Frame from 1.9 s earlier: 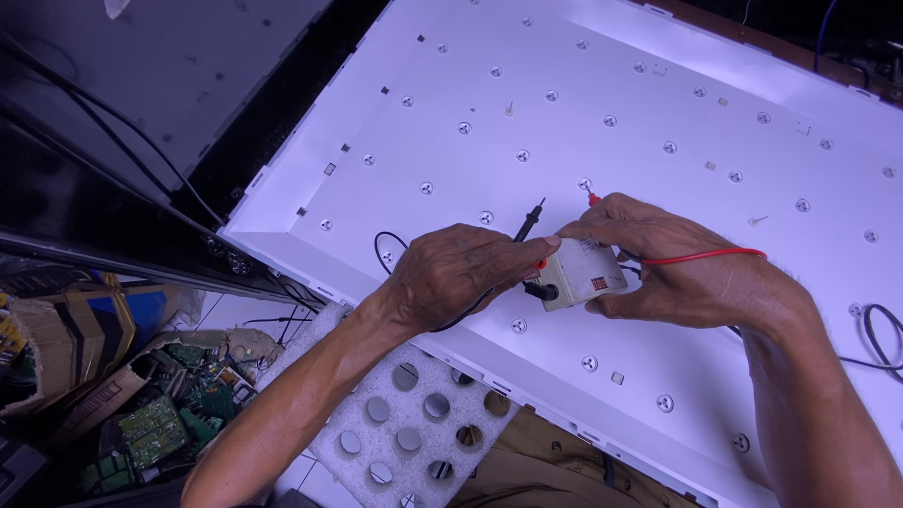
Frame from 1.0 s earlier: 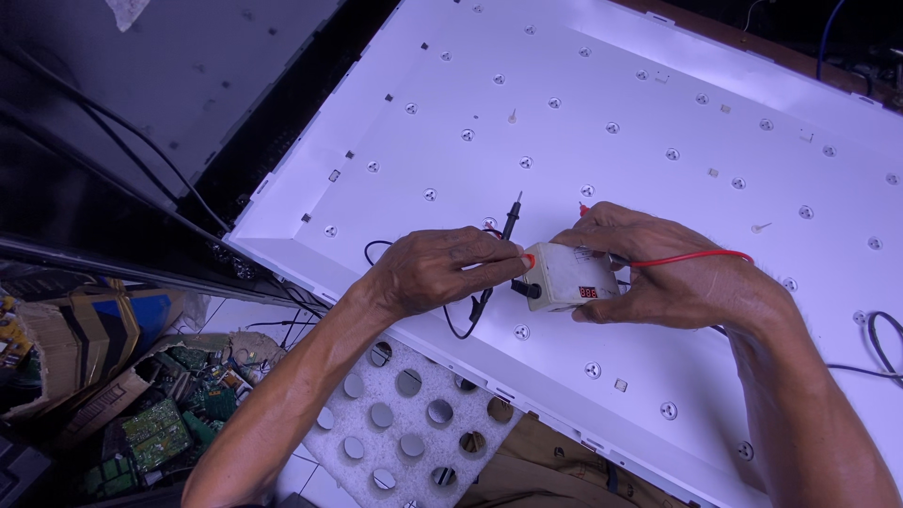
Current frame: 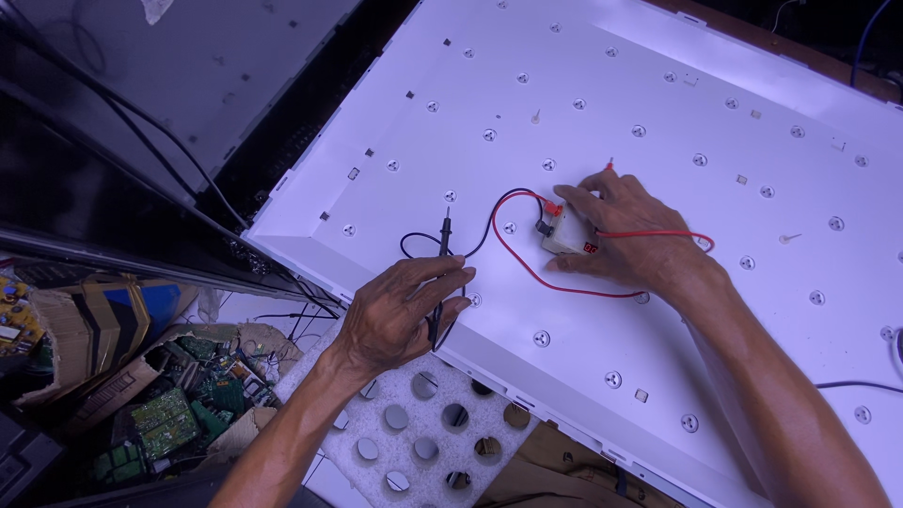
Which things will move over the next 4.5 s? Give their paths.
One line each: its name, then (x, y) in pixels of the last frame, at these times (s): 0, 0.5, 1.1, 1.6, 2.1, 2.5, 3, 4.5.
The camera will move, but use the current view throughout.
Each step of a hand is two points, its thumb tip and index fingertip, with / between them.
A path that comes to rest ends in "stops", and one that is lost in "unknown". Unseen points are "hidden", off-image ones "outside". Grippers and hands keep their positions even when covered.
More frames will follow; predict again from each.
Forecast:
beige LED tester box with red display: (567, 230) (562, 234) (560, 243) (559, 240) (557, 240) (586, 243) (586, 243) hidden
black test probe: (443, 257) (448, 261) (447, 281) (456, 280) (424, 276) (362, 286) (328, 307) (601, 242)
red test probe: (610, 169) (592, 177) hidden hidden (593, 161) (417, 200) (367, 277) (629, 239)
white perforated reflector sheet: (708, 223) (708, 223) (708, 223) (708, 223) (708, 223) (708, 223) (708, 223) (743, 260)
left hand: (464, 298)/(471, 279) (468, 303)/(478, 285) (470, 324)/(477, 304) (479, 321)/(486, 301) (449, 317)/(453, 294) (379, 345)/(391, 297) (360, 369)/(371, 331) (608, 359)/(628, 306)
right hand: (561, 270)/(563, 197) (546, 270)/(549, 202) (542, 210)/(558, 191) (541, 205)/(546, 205) (531, 193)/(548, 189) (413, 239)/(384, 227) (337, 302)/(347, 271) (591, 230)/(580, 232)

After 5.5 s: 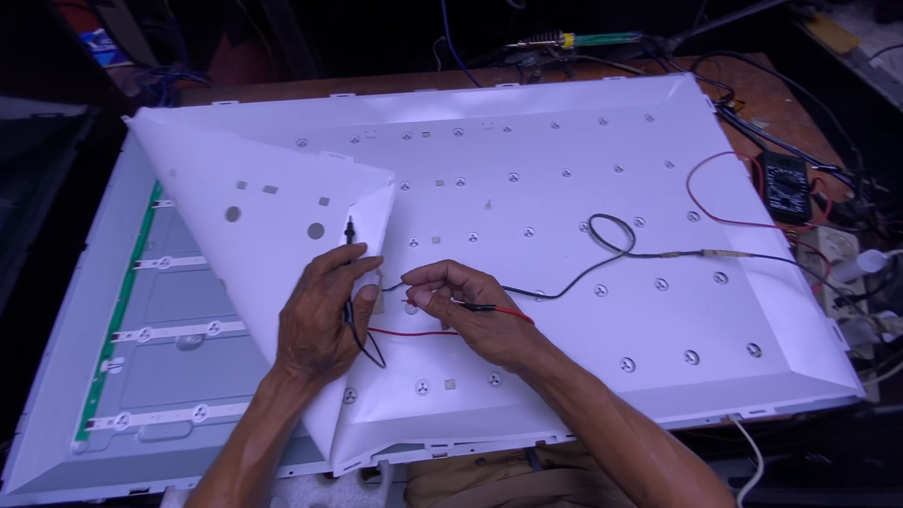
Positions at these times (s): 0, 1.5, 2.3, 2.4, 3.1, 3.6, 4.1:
black test probe: (350, 254) (369, 239) (387, 253) (385, 256) (299, 283) (232, 311) (237, 320)
red test probe: (449, 302) (597, 301) (570, 253) (567, 249) (406, 230) (305, 287) hidden
white perforated reflector sheet: (451, 261) (459, 251) (454, 250) (450, 251) (437, 245) (422, 269) (407, 268)
left hand: (371, 287)/(379, 260) (383, 282)/(394, 262) (411, 299)/(413, 276) (410, 304)/(412, 278) (326, 332)/(339, 303) (265, 391)/(267, 334) (287, 409)/(271, 345)
right hand: (417, 296)/(406, 282) (601, 322)/(589, 313) (533, 304)/(552, 277) (533, 306)/(552, 276) (385, 292)/(382, 268) (294, 341)/(306, 325) (267, 326)/(269, 318)

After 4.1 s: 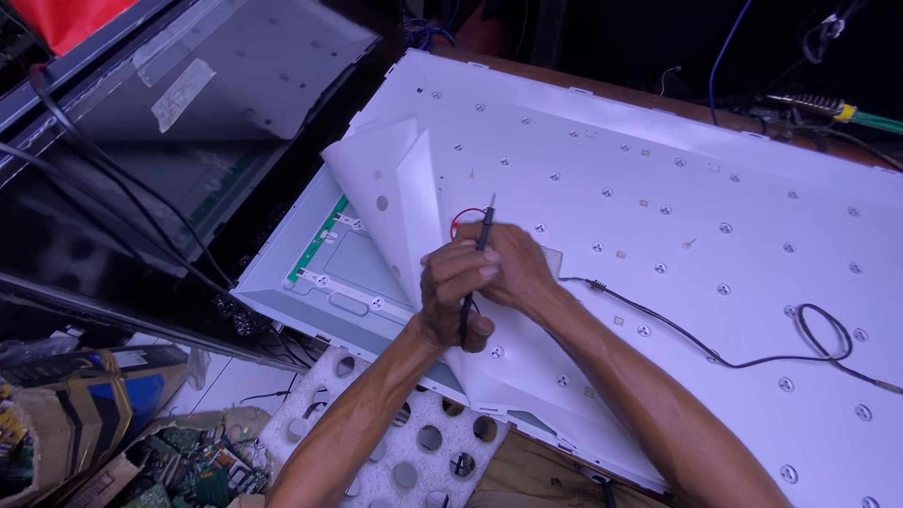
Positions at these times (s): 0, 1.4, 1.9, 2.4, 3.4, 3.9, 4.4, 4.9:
beige LED tester box with red display: (547, 264) (496, 270) (498, 267) (536, 264) stops
black test probe: (480, 246) (407, 231) (416, 231) (530, 244) (894, 397) (893, 405) (789, 379) (726, 345)
red test probe: hidden (474, 231) (477, 224) (592, 215) outside outside outside (806, 375)
left hand: (489, 336)/(492, 279) (393, 309)/(401, 254) (405, 307)/(419, 253) (540, 350)/(553, 281) (857, 441)/outside (841, 432)/outside (775, 397)/(847, 384) (708, 388)/(730, 357)
right hand: (462, 262)/(465, 257) (480, 281)/(474, 256) (480, 285)/(471, 246) (572, 273)/(562, 235) outside outside outside (800, 405)/(783, 377)

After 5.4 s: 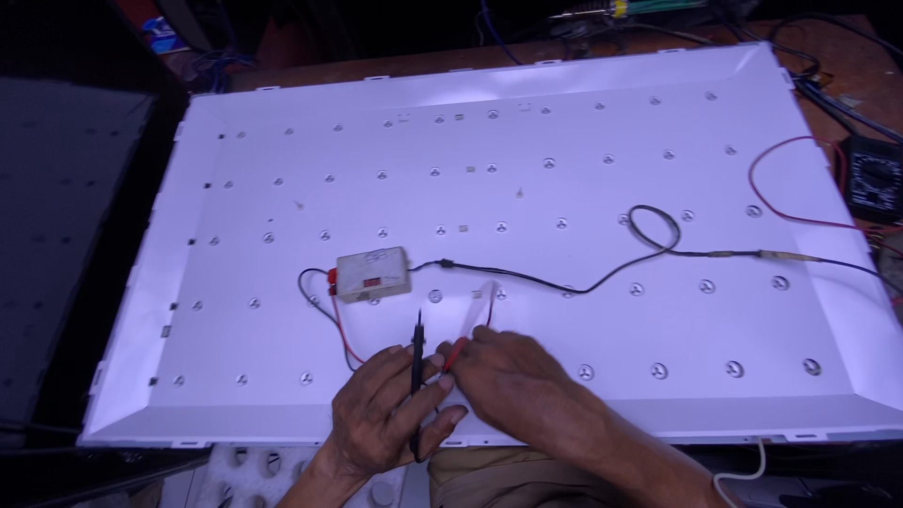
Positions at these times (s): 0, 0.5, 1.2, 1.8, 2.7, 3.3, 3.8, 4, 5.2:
black test probe: (418, 363) (375, 417) (246, 429) (250, 418) (208, 418) (218, 415) (222, 414) (224, 415) (237, 407)
red test probe: (454, 354) (405, 417) (302, 408) (302, 406) (262, 410) (275, 408) (279, 408) (281, 407) (293, 397)
left hand: (459, 407)/(444, 384) (386, 438)/(396, 425) (282, 447)/(275, 436) (285, 439)/(277, 430) (249, 444)/(236, 436) (257, 443)/(247, 434) (260, 441)/(252, 432) (264, 440)/(254, 432) (271, 436)/(267, 423)
right hand: (467, 380)/(459, 384) (414, 426)/(423, 419) (307, 285)/(334, 251) (316, 276)/(320, 265) (333, 290)/(322, 276) (349, 306)/(334, 287) (358, 292)/(342, 301) (352, 307)/(339, 299) (314, 304)/(325, 255)

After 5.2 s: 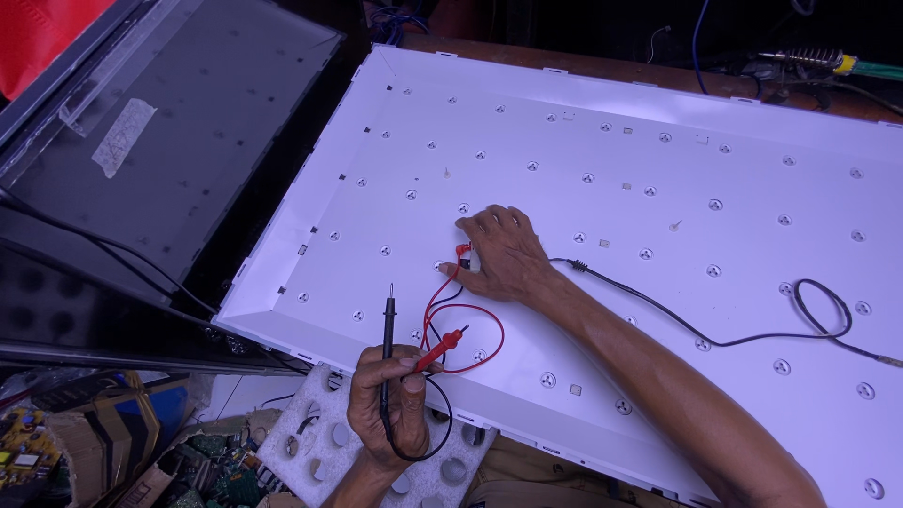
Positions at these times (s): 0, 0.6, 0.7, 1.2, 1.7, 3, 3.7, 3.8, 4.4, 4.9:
beige LED tester box with red display: (494, 261) (511, 253) (512, 253) (495, 264) (503, 266) (503, 265) (504, 264) (504, 264) (494, 255) (494, 257)
black test probe: (388, 341) (387, 340) (383, 340) (384, 340) (375, 338) (382, 335) (381, 330) (381, 330) (401, 327) (432, 328)
red test probe: (437, 351) (438, 351) (435, 351) (435, 348) (426, 347) (437, 343) (431, 337) (431, 337) (457, 334) (493, 337)
left hand: (412, 379)/(409, 366) (410, 378)/(408, 365) (409, 378)/(404, 366) (409, 377)/(405, 363) (401, 374)/(397, 360) (406, 372)/(405, 359) (405, 365)/(403, 355) (405, 366)/(402, 356) (427, 361)/(427, 350) (458, 363)/(457, 352)
right hand: (443, 268)/(462, 225) (454, 263)/(461, 233) (451, 268)/(455, 238) (458, 287)/(452, 242) (460, 258)/(457, 253) (446, 237)/(442, 235) (461, 241)/(456, 244) (461, 242)/(458, 244) (465, 250)/(457, 252) (461, 252)/(477, 251)

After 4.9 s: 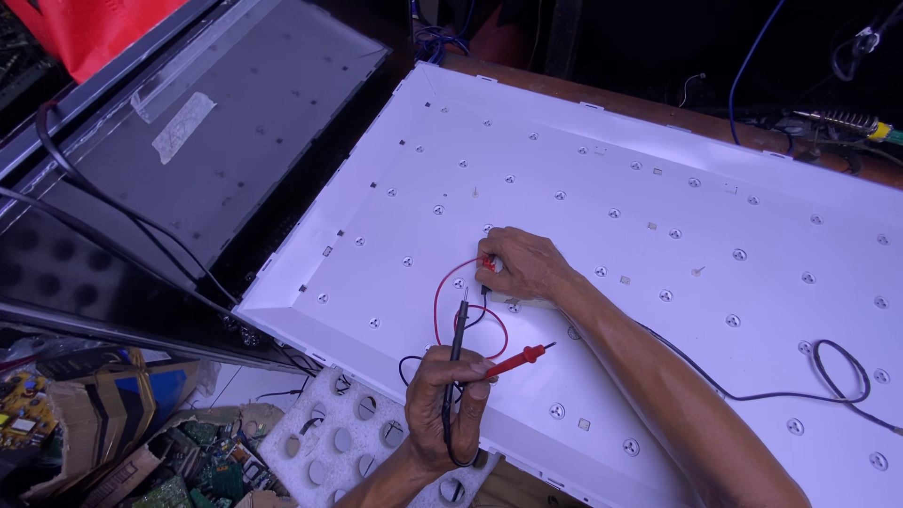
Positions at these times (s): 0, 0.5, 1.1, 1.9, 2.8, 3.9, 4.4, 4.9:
black test probe: (456, 344) (441, 344) (425, 347) (392, 329) (323, 333) (347, 351) (365, 366) (348, 356)
red test probe: (515, 361) (495, 363) (476, 362) (428, 329) (367, 288) (341, 321) (332, 324) (328, 308)
left hand: (478, 383)/(478, 371) (461, 383)/(461, 372) (444, 387)/(445, 373) (415, 362)/(411, 345) (364, 353)/(353, 342) (392, 387)/(365, 367) (406, 400)/(383, 381) (402, 392)/(371, 368)
right hand: (483, 270)/(499, 271) (490, 264)/(475, 271) (471, 257)/(499, 279) (476, 276)/(465, 250) (369, 316)/(352, 304) (330, 353)/(333, 332) (320, 366)/(324, 333) (352, 334)/(316, 317)

